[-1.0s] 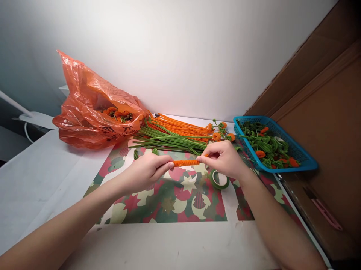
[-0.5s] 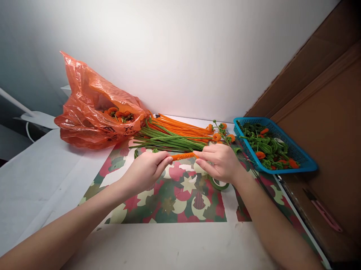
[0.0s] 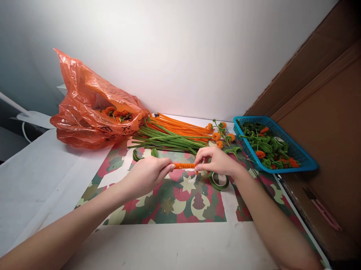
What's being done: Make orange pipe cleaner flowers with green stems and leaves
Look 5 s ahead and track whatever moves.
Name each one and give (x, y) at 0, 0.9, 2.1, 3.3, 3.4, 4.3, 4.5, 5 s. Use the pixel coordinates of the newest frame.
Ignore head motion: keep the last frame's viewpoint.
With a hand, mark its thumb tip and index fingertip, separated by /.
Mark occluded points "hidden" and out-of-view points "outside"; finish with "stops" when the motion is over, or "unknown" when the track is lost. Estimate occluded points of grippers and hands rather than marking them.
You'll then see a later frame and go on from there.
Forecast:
coiled orange pipe cleaner on a thin stick: (184, 166) (178, 162) (178, 166) (178, 162) (179, 162) (187, 171) (186, 172) (181, 175)
left hand: (174, 164)/(163, 177) (171, 159)/(160, 174) (162, 160)/(161, 159) (163, 158)/(155, 162) (163, 159)/(158, 161) (173, 169)/(172, 170) (175, 171)/(175, 172) (180, 177)/(174, 181)
right hand: (194, 169)/(195, 167) (193, 162)/(192, 166) (192, 177)/(194, 182) (194, 167)/(184, 164) (195, 167)/(184, 162) (186, 163)/(184, 169) (185, 166)/(187, 175) (181, 174)/(190, 186)

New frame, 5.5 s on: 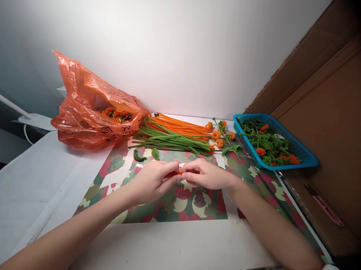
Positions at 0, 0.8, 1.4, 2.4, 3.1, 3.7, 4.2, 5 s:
right hand: (182, 176)/(191, 184) (181, 176)/(189, 182) (177, 175)/(181, 179) stops

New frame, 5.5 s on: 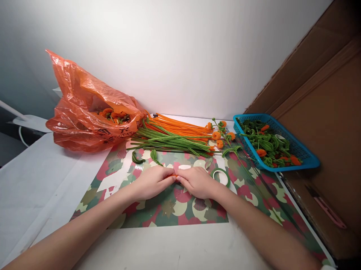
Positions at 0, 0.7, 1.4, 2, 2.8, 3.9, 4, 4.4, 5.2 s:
coiled orange pipe cleaner on a thin stick: (175, 177) (175, 177) (183, 171) (179, 164) (181, 170) (184, 174) (184, 174) (184, 182) (181, 175)
left hand: (176, 176)/(169, 185) (175, 176)/(170, 186) (168, 168)/(169, 168) (156, 160)/(155, 161) (162, 170)/(162, 172) (179, 174)/(175, 180) (178, 174)/(174, 181) (181, 180)/(172, 192) (182, 173)/(170, 188)
right hand: (178, 178)/(182, 183) (178, 178)/(182, 183) (183, 169)/(184, 181) (196, 164)/(199, 177) (194, 173)/(197, 182) (190, 174)/(202, 182) (190, 174)/(202, 182) (191, 182)/(198, 188) (185, 175)/(188, 182)

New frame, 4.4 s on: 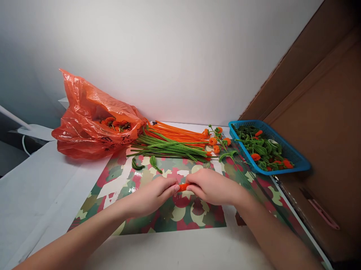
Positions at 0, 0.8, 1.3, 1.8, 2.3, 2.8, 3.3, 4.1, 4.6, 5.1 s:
coiled orange pipe cleaner on a thin stick: (183, 187) (179, 180) (179, 175) (178, 182) (178, 179) (180, 185) (178, 183) (183, 188) (179, 182) (178, 179)
left hand: (179, 185)/(171, 197) (180, 178)/(169, 193) (177, 176)/(176, 181) (176, 183)/(171, 187) (176, 180)/(171, 190) (179, 186)/(171, 192) (176, 182)/(172, 192) (176, 184)/(171, 190) (176, 182)/(170, 190) (176, 179)/(171, 190)
right hand: (189, 186)/(195, 192) (183, 180)/(187, 187) (180, 178)/(180, 183) (180, 182)/(186, 193) (180, 182)/(186, 189) (178, 187)/(185, 195) (178, 185)/(184, 190) (178, 187)/(185, 197) (180, 185)/(185, 193) (177, 182)/(185, 186)

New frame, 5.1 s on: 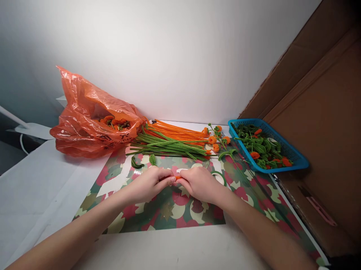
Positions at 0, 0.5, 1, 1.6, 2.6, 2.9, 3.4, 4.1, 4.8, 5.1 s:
coiled orange pipe cleaner on a thin stick: (178, 178) (179, 177) (180, 178) (179, 179) (179, 179) (178, 177) (179, 176) (178, 193) stops
left hand: (175, 177)/(170, 188) (175, 178)/(169, 185) (177, 180)/(171, 183) (175, 179)/(172, 185) (177, 180)/(175, 185) (175, 178)/(174, 184) (176, 180)/(174, 183) (177, 197)/(173, 201) (177, 196)/(173, 198) (176, 197)/(171, 200)
right hand: (176, 181)/(184, 185) (180, 179)/(186, 187) (181, 181)/(189, 188) (180, 181)/(185, 189) (182, 180)/(187, 186) (182, 178)/(180, 185) (181, 178)/(185, 185) (180, 191)/(181, 199) (180, 191)/(182, 196) (178, 195)/(182, 200)

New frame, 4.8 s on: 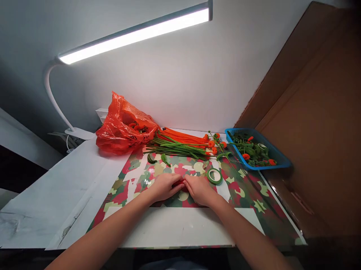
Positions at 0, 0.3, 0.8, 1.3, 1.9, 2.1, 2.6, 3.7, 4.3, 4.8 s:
right hand: (185, 180)/(186, 186) (184, 183)/(186, 188) (186, 183)/(187, 188) (184, 186)/(186, 193) (185, 187)/(186, 193) (185, 186)/(184, 190) (182, 188)/(182, 189) (185, 185)/(187, 191) (185, 187)/(184, 194) (185, 189)/(186, 197)

